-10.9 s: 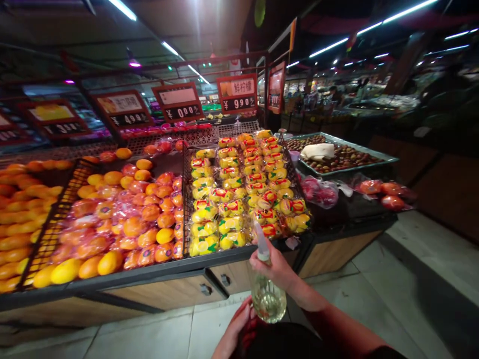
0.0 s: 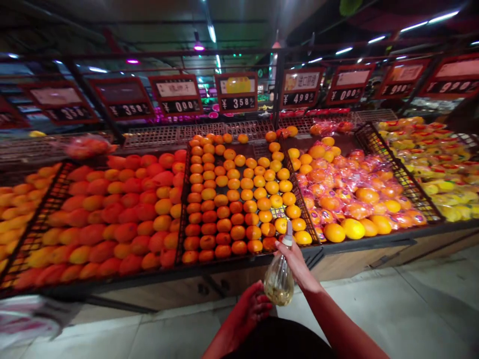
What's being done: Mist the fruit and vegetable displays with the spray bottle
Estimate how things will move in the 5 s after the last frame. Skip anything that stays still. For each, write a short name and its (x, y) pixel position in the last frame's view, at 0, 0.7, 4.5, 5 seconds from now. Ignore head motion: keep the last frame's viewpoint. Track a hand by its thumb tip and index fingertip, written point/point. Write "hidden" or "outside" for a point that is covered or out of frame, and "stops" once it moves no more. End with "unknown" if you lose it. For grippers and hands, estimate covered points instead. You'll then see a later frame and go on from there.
clear spray bottle: (281, 272) (234, 267) hidden (249, 252)
left hand: (258, 283)/(265, 288) (224, 286)/(232, 286) unknown
right hand: (277, 241)/(279, 240) (214, 252)/(219, 242) unknown

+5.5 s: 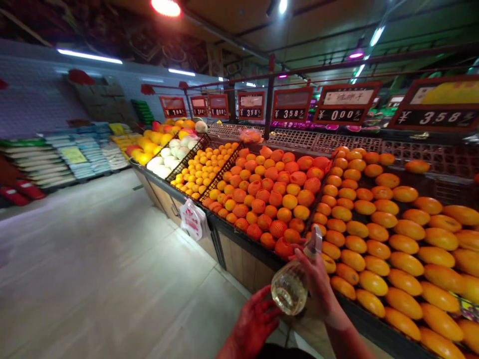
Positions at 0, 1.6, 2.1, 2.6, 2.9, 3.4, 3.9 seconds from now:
clear spray bottle: (296, 280) (235, 204) (229, 202) (247, 217) (251, 220) (232, 209) (226, 208)
left hand: (263, 295)/(271, 289) (228, 211)/(236, 214) (224, 208)/(232, 215) (240, 217)/(249, 230) (239, 220)/(250, 233) (222, 216)/(233, 222) (219, 215)/(228, 221)
right hand: (296, 247)/(298, 237) (228, 188)/(229, 182) (222, 185)/(226, 183) (250, 195)/(256, 196) (257, 199)/(267, 203) (229, 192)/(236, 189) (225, 192)/(229, 190)

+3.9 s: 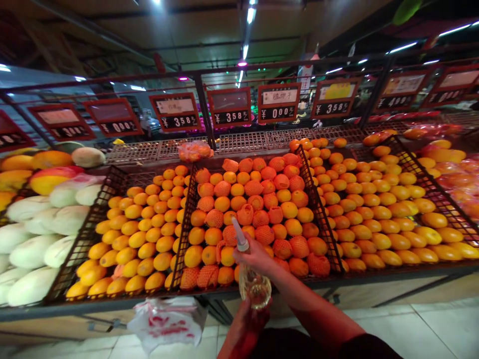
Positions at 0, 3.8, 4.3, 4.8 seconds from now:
clear spray bottle: (252, 276) (353, 332) (317, 319) (250, 333)
right hand: (238, 254)/(241, 246) (328, 280)/(325, 270) (287, 288)/(280, 275) (222, 311)/(223, 303)

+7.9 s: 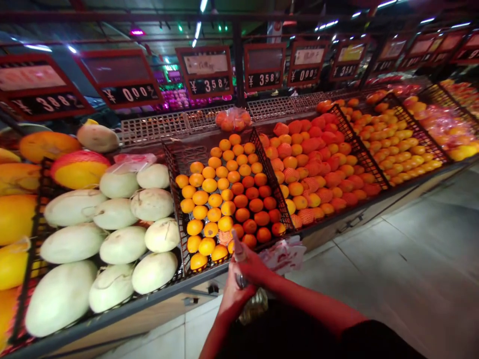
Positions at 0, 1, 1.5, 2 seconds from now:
clear spray bottle: (248, 284) (225, 289) (247, 271) (269, 252)
left hand: (254, 280)/(243, 261) (228, 284)/(214, 269) (258, 264)/(243, 237) (284, 251)/(270, 216)
right hand: (232, 266)/(234, 256) (200, 278)/(196, 266) (232, 246)/(231, 237) (257, 222)/(257, 213)

